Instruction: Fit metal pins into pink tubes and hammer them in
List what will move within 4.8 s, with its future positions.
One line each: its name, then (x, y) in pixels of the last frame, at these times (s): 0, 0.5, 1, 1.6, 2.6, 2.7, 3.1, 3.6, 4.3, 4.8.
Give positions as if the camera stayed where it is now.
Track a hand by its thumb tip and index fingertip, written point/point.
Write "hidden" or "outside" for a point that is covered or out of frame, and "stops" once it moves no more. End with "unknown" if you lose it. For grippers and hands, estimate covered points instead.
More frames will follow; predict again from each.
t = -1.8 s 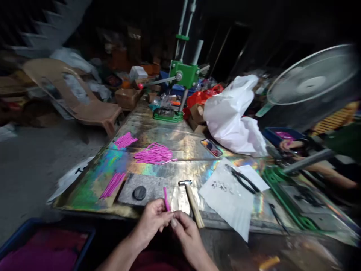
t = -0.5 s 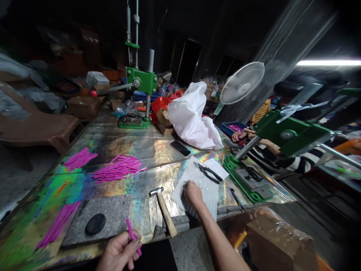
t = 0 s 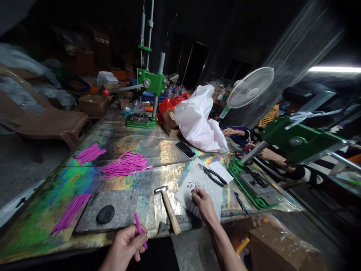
pink tube: (140, 230) (145, 228) (142, 227) (139, 230) (131, 225) (132, 225) (131, 224) (83, 216) (88, 213) (100, 211)
small metal pin: (193, 193) (167, 209) (148, 229) (147, 232) (145, 238) hidden hidden hidden hidden hidden
left hand: (147, 233)/(147, 236) (153, 231)/(153, 236) (149, 232)/(149, 244) (144, 233)/(143, 244) (139, 225)/(140, 228) (139, 225)/(141, 227) (138, 225)/(139, 227) (92, 214)/(94, 216) (94, 215)/(97, 218) (100, 215)/(102, 224)
right hand: (191, 190)/(193, 196) (166, 210)/(168, 217) (149, 226)/(153, 236) (147, 231)/(153, 241) (145, 232)/(148, 244) (146, 232)/(149, 244) (144, 230)/(149, 240) unknown

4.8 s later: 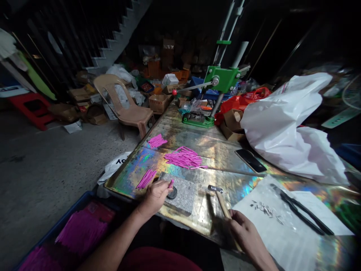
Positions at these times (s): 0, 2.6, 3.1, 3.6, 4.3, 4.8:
left hand: (170, 187)/(172, 195) (161, 163)/(162, 166) (168, 163)/(168, 166) (168, 168)/(171, 171) (202, 226)/(203, 236) unknown

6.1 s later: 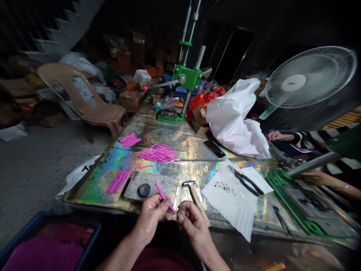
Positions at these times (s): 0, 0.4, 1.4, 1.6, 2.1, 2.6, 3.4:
wooden-handled hammer: (196, 199) (196, 199) (195, 199) (195, 198) (195, 198) (195, 199) (181, 189)
pink tube: (164, 198) (166, 201) (134, 182) (132, 183) (131, 184) (132, 185) (142, 186)
left hand: (171, 200)/(171, 202) (172, 202)/(172, 205) (140, 182)/(139, 183) (138, 183)/(137, 184) (138, 184)/(138, 186) (138, 185)/(138, 187) (141, 187)/(144, 194)
right hand: (180, 213)/(180, 213) (179, 213)/(181, 212) (196, 202)/(197, 201) (196, 203)/(197, 202) (196, 204)/(197, 201) (196, 205)/(198, 201) (181, 202)/(179, 183)

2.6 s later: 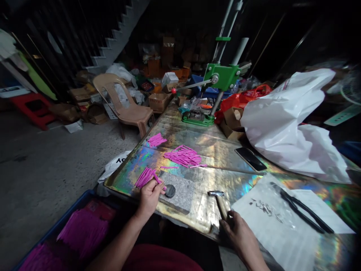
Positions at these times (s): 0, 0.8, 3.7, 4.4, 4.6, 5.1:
wooden-handled hammer: (223, 211) (212, 198) (222, 208) (225, 210) stops
pink tube: (159, 182) (168, 185) hidden hidden hidden hidden
pink tube: (169, 168) (169, 168) (172, 168) (199, 207) (202, 209) (200, 213)
left hand: (165, 183)/(164, 186) (167, 186)/(170, 194) (162, 168)/(165, 172) (207, 211)/(202, 206) (216, 215)/(211, 216) (210, 214)/(205, 216)
right hand: (224, 218)/(226, 215) (211, 212)/(208, 191) (224, 213)/(220, 208) (213, 220)/(207, 228) (217, 222)/(206, 222) (256, 207)/(246, 202)

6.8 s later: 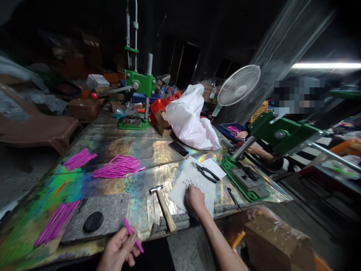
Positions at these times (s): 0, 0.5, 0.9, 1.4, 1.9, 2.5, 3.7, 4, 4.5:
pink tube: (134, 235) (134, 236) (138, 235) (134, 238) (119, 229) (119, 228) (64, 229) (65, 228) (68, 228)
small metal pin: hidden (194, 188) (173, 206) (140, 234) (139, 236) (135, 240) hidden hidden hidden
left hand: (139, 233)/(138, 234) (141, 235)/(139, 237) (144, 231)/(145, 237) (141, 235)/(139, 246) (124, 226)/(126, 229) (122, 227)/(124, 229) (70, 225)/(72, 226) (71, 224)/(73, 226) (74, 224)/(78, 226)
right hand: (186, 190)/(189, 191) (192, 187)/(192, 190) (173, 204)/(175, 212) (141, 232)/(145, 242) (139, 233)/(146, 245) (136, 237)/(142, 250) (142, 232)/(146, 245) (142, 234)/(146, 246) (157, 220)/(162, 229)

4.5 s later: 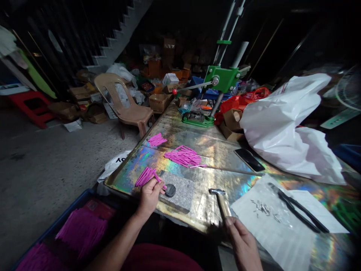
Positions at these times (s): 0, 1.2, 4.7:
wooden-handled hammer: (225, 211) (199, 192) (224, 209)
pink tube: (160, 182) (170, 183) hidden
left hand: (163, 182)/(165, 184) (168, 186)/(173, 192) (177, 164)/(177, 160)
right hand: (225, 218)/(226, 229) (206, 211)/(200, 185) (228, 218)/(225, 211)

